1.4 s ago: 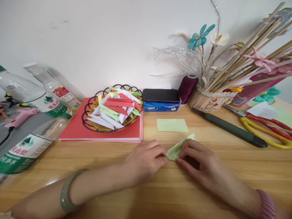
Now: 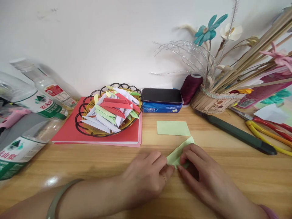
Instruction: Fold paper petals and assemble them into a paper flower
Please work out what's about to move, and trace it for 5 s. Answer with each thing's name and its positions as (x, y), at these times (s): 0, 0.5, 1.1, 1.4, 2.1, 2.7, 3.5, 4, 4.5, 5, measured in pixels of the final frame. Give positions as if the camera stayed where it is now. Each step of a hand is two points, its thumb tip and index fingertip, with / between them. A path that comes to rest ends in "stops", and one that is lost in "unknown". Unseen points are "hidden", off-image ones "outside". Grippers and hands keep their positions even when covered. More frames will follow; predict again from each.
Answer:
light green paper folded into a petal: (179, 152) (184, 154) (177, 175) (181, 196) (185, 194) (186, 192) (185, 194) (185, 194) (185, 193) (187, 195)
left hand: (169, 172)/(166, 170) (168, 173)/(168, 169) (166, 171)/(167, 161) (169, 169)/(164, 165) (170, 166)/(166, 159) (171, 165)/(166, 160) (172, 166)/(163, 170) (173, 167)/(164, 171) (174, 167)/(165, 169) (170, 170)/(172, 166)
right hand: (183, 164)/(182, 168) (202, 185)/(179, 169) outside/(164, 204) (184, 174)/(189, 178) (192, 177)/(175, 166) (192, 178)/(179, 171) (197, 181)/(183, 177) (194, 183)/(184, 179) (185, 167)/(174, 167) (189, 173)/(175, 170)

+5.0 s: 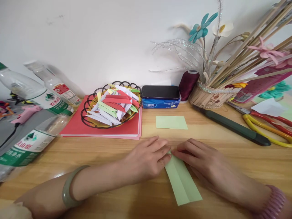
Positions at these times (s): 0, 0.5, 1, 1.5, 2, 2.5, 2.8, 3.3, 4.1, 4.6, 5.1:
light green paper folded into a petal: (182, 179) (181, 179) (177, 153) (176, 151) (174, 151) (174, 151) (175, 151) (184, 154) (198, 190) (178, 163) (178, 164)
left hand: (167, 159)/(169, 156) (165, 158)/(170, 156) (167, 165)/(165, 167) (166, 170)/(160, 172) (166, 176)/(163, 176) (169, 173)/(167, 172) (169, 174)/(169, 171) (165, 166)/(167, 161) (173, 180)/(174, 176) (163, 151)/(166, 148) (163, 150)/(168, 147)
right hand: (184, 161)/(172, 158) (203, 181)/(189, 181) (186, 168)/(180, 165) (182, 165)/(181, 171) (179, 159)/(181, 167) unknown

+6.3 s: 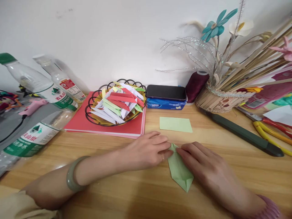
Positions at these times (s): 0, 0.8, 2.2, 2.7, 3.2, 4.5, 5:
light green paper folded into a petal: (180, 168) (180, 169) (175, 155) (174, 151) (174, 149) (175, 147) (173, 146)
left hand: (169, 154)/(168, 152) (164, 155)/(174, 155) (164, 164)/(163, 165) (162, 155)/(162, 159) (166, 155)/(164, 157) (162, 148)/(161, 153) (156, 146)/(158, 147)
right hand: (187, 159)/(177, 155) (186, 157)/(177, 154) (193, 168)/(185, 162) (191, 160)/(186, 161) (187, 152)/(188, 158) (187, 150)/(188, 154) (197, 164)/(178, 156)

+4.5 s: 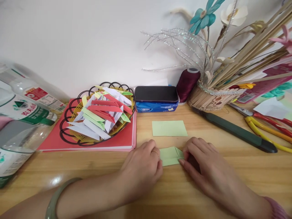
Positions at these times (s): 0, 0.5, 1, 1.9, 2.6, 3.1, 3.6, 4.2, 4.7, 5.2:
light green paper folded into a petal: (170, 156) (167, 157) (168, 157) (168, 158) (172, 163) (173, 158) (174, 157) (173, 153) (171, 152) (168, 151)
left hand: (156, 159)/(155, 164) (149, 159)/(152, 159) (150, 176)/(161, 164) (148, 167)/(157, 161) (171, 163)/(174, 155) (168, 169)/(162, 164) (164, 160)/(163, 162) (160, 153)/(162, 158) (158, 152)/(158, 154) (158, 152)/(157, 153)
right hand: (183, 158)/(185, 163) (196, 180)/(174, 169) (195, 179)/(174, 167) (211, 189)/(184, 172) (195, 169)/(181, 159) (191, 166)/(180, 159) (188, 165)/(184, 161) (188, 155)/(188, 160) (186, 152)/(187, 159) (189, 166)/(172, 156)

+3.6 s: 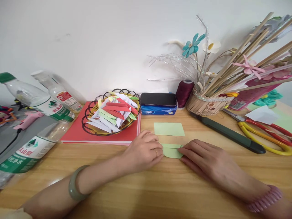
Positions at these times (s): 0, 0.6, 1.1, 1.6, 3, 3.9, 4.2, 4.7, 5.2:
light green paper folded into a petal: (172, 151) (171, 148) (170, 148) (167, 146) (167, 150) (169, 147) (169, 148) (170, 147) (169, 152)
left hand: (163, 153)/(162, 155) (160, 148)/(162, 152) (159, 147)/(159, 149) (158, 147)/(158, 149) (172, 185)/(167, 159) (173, 182)/(168, 161) (173, 181)/(168, 161) (172, 182)/(168, 161) (166, 178)/(165, 162)
right hand: (183, 158)/(181, 155) (183, 150)/(184, 155) (182, 148)/(183, 154) (183, 157)/(170, 150) (179, 171)/(167, 149) (175, 139)/(177, 145) (175, 140)/(177, 144) (176, 173)/(163, 148) (183, 170)/(171, 146)

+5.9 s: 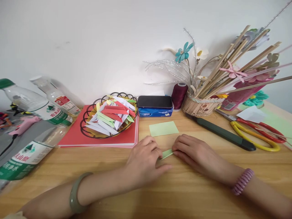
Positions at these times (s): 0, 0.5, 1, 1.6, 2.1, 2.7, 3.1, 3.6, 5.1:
light green paper folded into a petal: (167, 154) (168, 154) (167, 155) (168, 154) (170, 153) (165, 147) (166, 154) (164, 162) (167, 156)
left hand: (168, 161)/(161, 159) (163, 154)/(164, 156) (160, 153)/(161, 156) (160, 154)/(166, 153) (161, 157)/(161, 156) (158, 149)/(158, 153) (170, 163)/(166, 166) (169, 166)/(172, 171) (172, 175)/(167, 173)
right hand: (176, 151)/(175, 155) (174, 147)/(172, 150) (174, 147)/(174, 149) (179, 144)/(176, 148) (181, 143)/(177, 143) (171, 141)/(168, 147) (164, 156)/(165, 163) (169, 154)/(174, 164) (169, 149)/(172, 154)

